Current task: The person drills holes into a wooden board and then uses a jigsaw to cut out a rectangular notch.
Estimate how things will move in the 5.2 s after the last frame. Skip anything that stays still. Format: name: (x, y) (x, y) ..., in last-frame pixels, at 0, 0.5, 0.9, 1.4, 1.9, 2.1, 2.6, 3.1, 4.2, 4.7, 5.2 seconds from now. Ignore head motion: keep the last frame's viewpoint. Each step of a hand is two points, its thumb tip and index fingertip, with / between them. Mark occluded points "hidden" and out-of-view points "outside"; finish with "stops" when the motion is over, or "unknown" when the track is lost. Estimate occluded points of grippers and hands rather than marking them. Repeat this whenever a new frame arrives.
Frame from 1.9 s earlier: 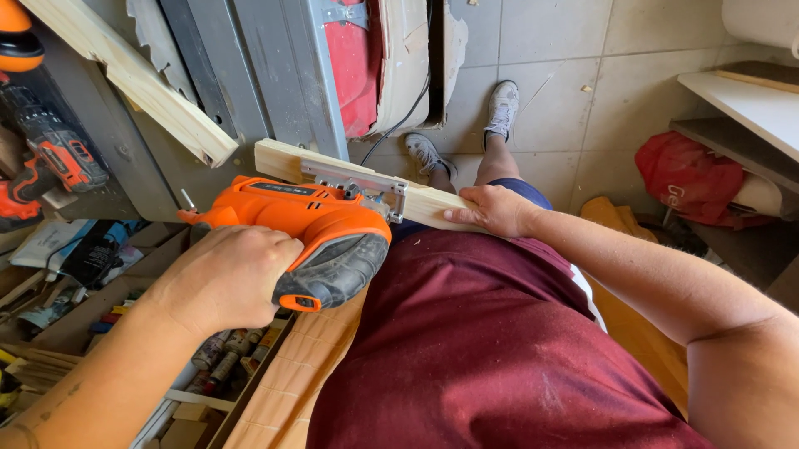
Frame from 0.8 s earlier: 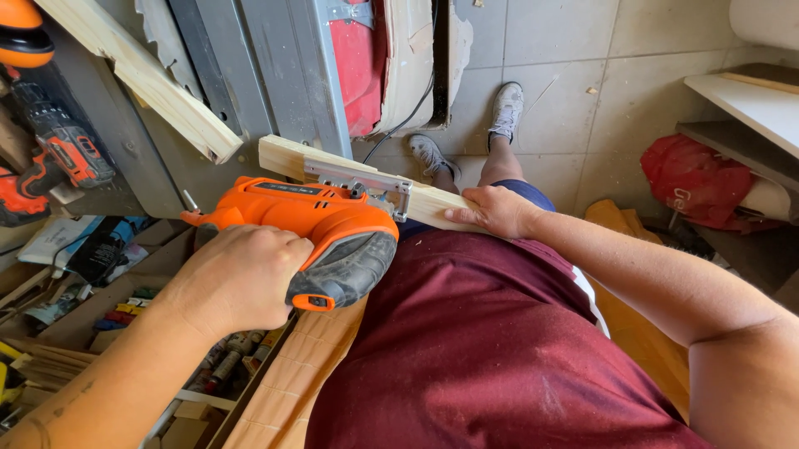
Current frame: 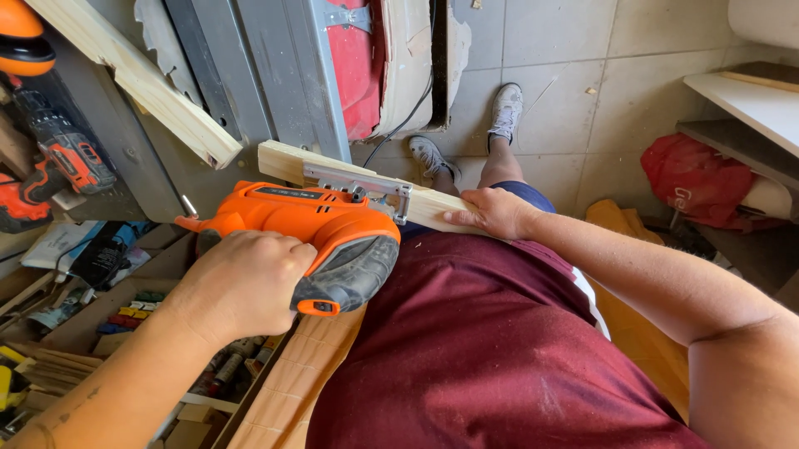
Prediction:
orange and black jigsaw: (316, 234) (311, 230) (314, 234) (316, 232) (311, 229) (311, 230) (315, 227) (303, 225) (220, 295) (237, 302) (246, 302)
notched wooden board: (383, 193) (384, 194) (382, 194) (382, 194) (382, 193) (382, 193) (381, 192) (382, 191) (366, 165) (370, 164) (374, 167)
left hand: (270, 295)/(290, 283) (270, 294)/(286, 273) (273, 296)/(288, 279) (270, 293)/(289, 281) (263, 290)/(285, 275) (265, 290)/(286, 274) (267, 286)/(288, 275) (256, 282)/(279, 269) (230, 346)/(216, 363) (248, 353)/(236, 355) (249, 352)/(240, 357)
right hand: (443, 215)/(463, 219) (443, 215)/(461, 218) (443, 214)/(461, 218) (443, 215)/(462, 219) (442, 215)/(462, 219) (442, 214)/(462, 219) (441, 214)/(461, 218) (445, 208)/(467, 213) (443, 204)/(457, 153) (451, 202)/(460, 169) (453, 208)/(454, 167)

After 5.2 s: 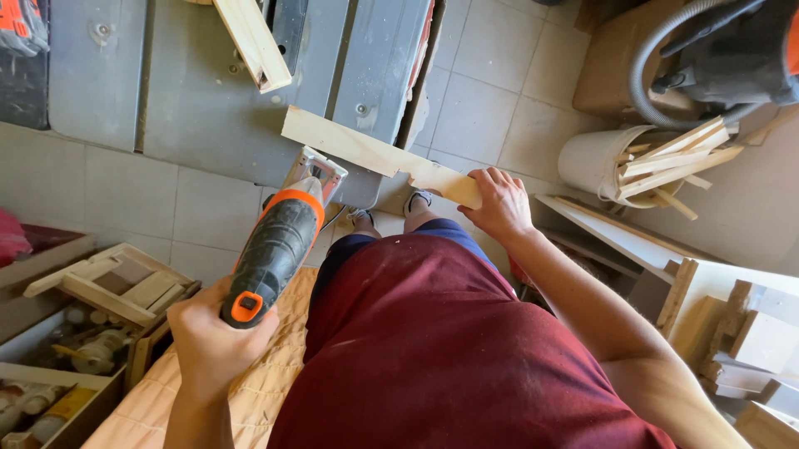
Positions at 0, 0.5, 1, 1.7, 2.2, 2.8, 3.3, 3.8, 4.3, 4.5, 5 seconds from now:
orange and black jigsaw: (281, 237) (343, 232) (384, 180) (375, 163) (387, 156) (391, 156) (395, 153) (392, 152) (388, 150) (390, 152) (401, 150)
notched wooden board: (395, 161) (394, 163) (402, 167) (411, 161) (416, 158) (425, 157) stops
left hand: (263, 303)/(248, 309) (315, 283)/(294, 282) (347, 213)/(345, 203) (332, 182)/(341, 173) (352, 177)/(359, 167) (357, 175)/(364, 167) (361, 167)/(371, 162) (356, 168)/(370, 162) (353, 173)/(367, 165) (356, 175)/(369, 167) (369, 169)/(383, 160)
right hand: (460, 210)/(472, 175) (466, 206)/(472, 174) (463, 206)/(466, 173) (469, 203)/(456, 168) (473, 199)/(456, 161) (472, 194)/(455, 156) (472, 192)/(457, 157) (474, 188)/(459, 156) stops

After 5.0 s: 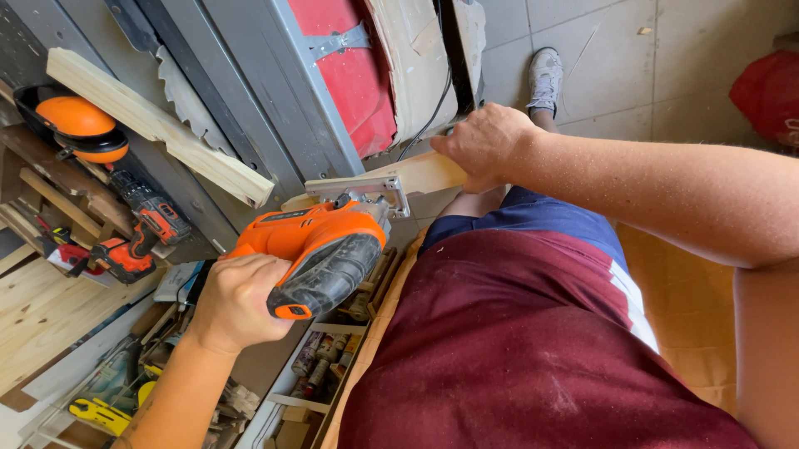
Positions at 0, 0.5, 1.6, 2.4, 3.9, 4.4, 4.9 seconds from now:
orange and black jigsaw: (318, 244) (319, 244) (319, 245) (320, 245) (306, 325) (300, 333) (310, 320)
notched wooden board: (395, 178) (394, 179) (393, 180) (393, 179) (362, 176) (349, 166) (340, 176)
left hand: (284, 293)/(289, 282) (284, 293)/(291, 281) (287, 292)/(292, 280) (287, 290)/(294, 281) (311, 368)/(304, 366) (309, 368)/(304, 379) (318, 361)/(310, 366)
right hand: (470, 180)/(447, 151) (469, 179)/(446, 149) (470, 182)/(444, 149) (471, 180)/(443, 146) (424, 208)/(439, 209) (411, 193)/(428, 201) (394, 212)/(417, 195)

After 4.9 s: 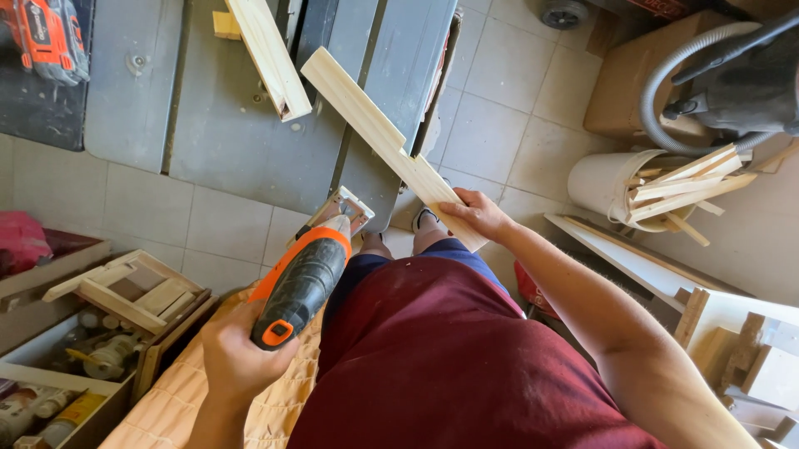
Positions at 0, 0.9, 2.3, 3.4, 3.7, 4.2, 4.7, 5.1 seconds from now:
orange and black jigsaw: (307, 269) (331, 265) (295, 287) (247, 300) (288, 284) (334, 283) (354, 282) (400, 251)
notched wooden board: (395, 150) (396, 154) outside (418, 57) stops
notched wooden board: (267, 50) (267, 50) (267, 50) (376, 155) (412, 164) (423, 165) (421, 181) (424, 178)
left hand: (289, 327)/(274, 330) (316, 318)/(299, 328) (292, 348)/(282, 339) (244, 363)/(233, 347) (265, 350)/(257, 342) (317, 347)/(306, 350) (336, 341)/(326, 335) (377, 301)/(368, 298)
right hand: (440, 202)/(438, 204) (443, 212)/(449, 203) (414, 53)/(436, 48) (472, 228)/(434, 222) (496, 218)/(477, 216) (499, 212)/(489, 194) (496, 207)/(500, 174) (499, 195)/(501, 167)

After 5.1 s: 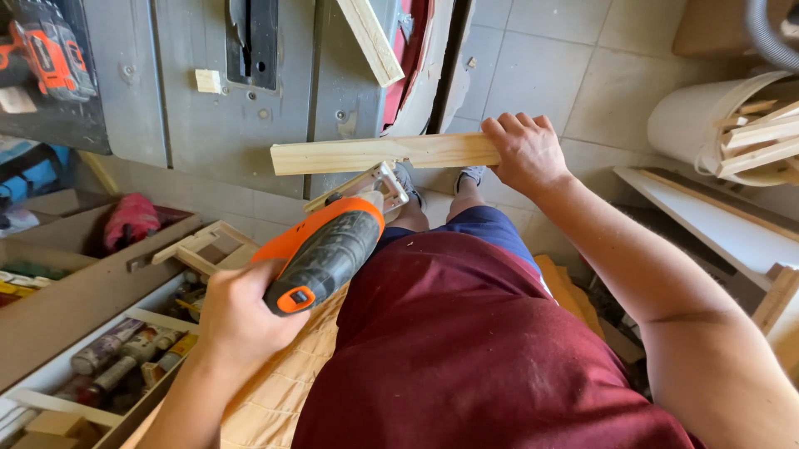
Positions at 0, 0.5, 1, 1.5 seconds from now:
orange and black jigsaw: (330, 239) (363, 203) (361, 169) (360, 145)
notched wooden board: (397, 152) (399, 150) (400, 126) (409, 122)
left hand: (302, 289)/(290, 287) (333, 244)/(312, 243) (321, 213)/(319, 193) (316, 183)/(303, 176)
right hand: (493, 162)/(490, 131) (479, 169)/(482, 130) (479, 146)/(487, 110) (489, 135)/(474, 105)

